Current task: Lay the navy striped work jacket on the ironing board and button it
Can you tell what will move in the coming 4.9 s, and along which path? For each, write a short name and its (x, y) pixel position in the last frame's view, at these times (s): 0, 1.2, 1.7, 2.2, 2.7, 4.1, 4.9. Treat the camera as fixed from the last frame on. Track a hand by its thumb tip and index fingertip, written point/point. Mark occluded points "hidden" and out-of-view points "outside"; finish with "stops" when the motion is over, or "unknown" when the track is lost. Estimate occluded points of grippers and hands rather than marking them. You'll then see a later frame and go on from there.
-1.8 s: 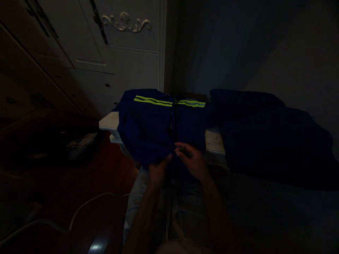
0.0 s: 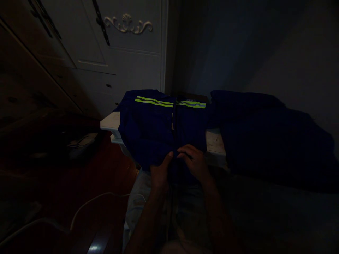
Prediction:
left hand: (172, 151)/(165, 148) (175, 155)/(167, 148) (172, 155)/(163, 148) (173, 157)/(167, 149) (172, 153)/(164, 147) (172, 149)/(171, 150) (179, 157)/(168, 147)

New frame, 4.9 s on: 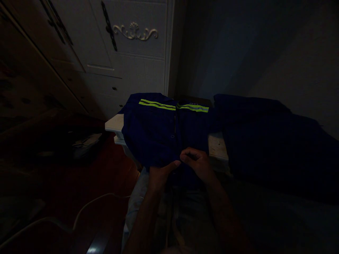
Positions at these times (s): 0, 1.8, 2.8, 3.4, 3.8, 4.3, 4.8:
right hand: (180, 155)/(180, 157) (176, 136)/(173, 128) (169, 133)/(172, 136) (180, 128)/(181, 132) (177, 138)/(180, 132) (175, 137)/(177, 129) (177, 135)/(179, 128)

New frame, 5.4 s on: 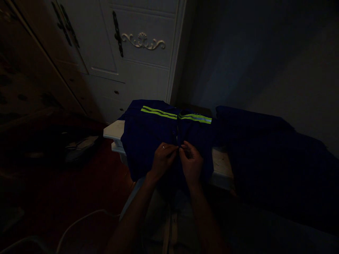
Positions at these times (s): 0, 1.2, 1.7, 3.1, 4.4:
left hand: (177, 150)/(180, 148) (173, 146)/(172, 143) (172, 146)/(172, 146) (174, 148)/(176, 150) (167, 141)/(168, 141)
right hand: (181, 148)/(182, 142) (175, 149)/(175, 141) (178, 147)/(174, 146) (180, 148)/(175, 148) (178, 148)/(176, 140)

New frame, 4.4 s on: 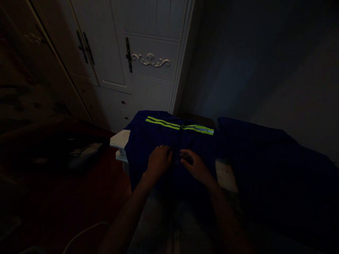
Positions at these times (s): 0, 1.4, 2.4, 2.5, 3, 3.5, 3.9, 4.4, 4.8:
navy work jacket with reflective stripes: (172, 158) (172, 151) stops
left hand: (171, 152)/(171, 151) (173, 138)/(175, 141) (173, 142)/(176, 136) (173, 142)/(176, 136) (174, 140)/(173, 137) (176, 139)/(173, 136) (175, 139)/(177, 134) (173, 140)/(176, 138) (173, 140)/(176, 138)
right hand: (182, 159)/(179, 151) (181, 139)/(180, 131) (177, 141)/(175, 138) (177, 142)/(175, 138) (176, 143)/(175, 139) (177, 141)/(175, 138) stops

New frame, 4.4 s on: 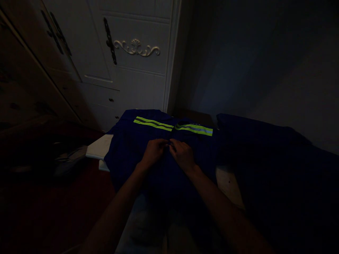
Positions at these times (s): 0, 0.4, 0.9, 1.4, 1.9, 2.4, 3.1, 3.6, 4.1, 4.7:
left hand: (166, 145)/(170, 142) (165, 145)/(169, 143) (164, 145)/(167, 145) (165, 145)/(167, 146) (166, 144)/(168, 146) (168, 145)/(168, 145) (166, 145)/(170, 143) (167, 145)/(170, 145) (164, 145)/(167, 138) (167, 163)/(160, 149)
right hand: (171, 146)/(169, 140) (171, 145)/(168, 140) (170, 146)/(168, 141) (170, 147)/(170, 146) (170, 145)/(172, 150) (170, 145)/(172, 150) (170, 145)/(168, 142) (171, 146)/(170, 144) (176, 140)/(173, 137) (174, 126)/(172, 128)

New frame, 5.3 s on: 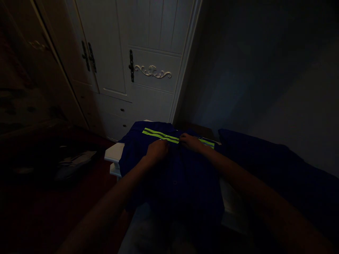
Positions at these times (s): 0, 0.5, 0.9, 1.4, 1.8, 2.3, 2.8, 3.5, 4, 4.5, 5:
navy work jacket with reflective stripes: (172, 174) (170, 171) (170, 168) stops
left hand: (170, 145)/(168, 147) (174, 145)/(182, 144) (177, 143)/(180, 143) (179, 138)/(181, 137) (178, 139)/(181, 137) (176, 139)/(180, 135) (178, 139)/(179, 137) (178, 135)/(178, 134) (177, 136)/(180, 134) (178, 140)/(180, 138) (182, 136)/(181, 135)
right hand: (183, 143)/(179, 142) (188, 147)/(183, 149) (184, 142)/(180, 141) (183, 139)/(182, 136) (180, 141)/(181, 136) (176, 142)/(178, 138) (178, 139)/(180, 134) (184, 138)/(183, 133) (184, 142)/(179, 136) (186, 138)/(184, 137) (185, 138)/(186, 135)

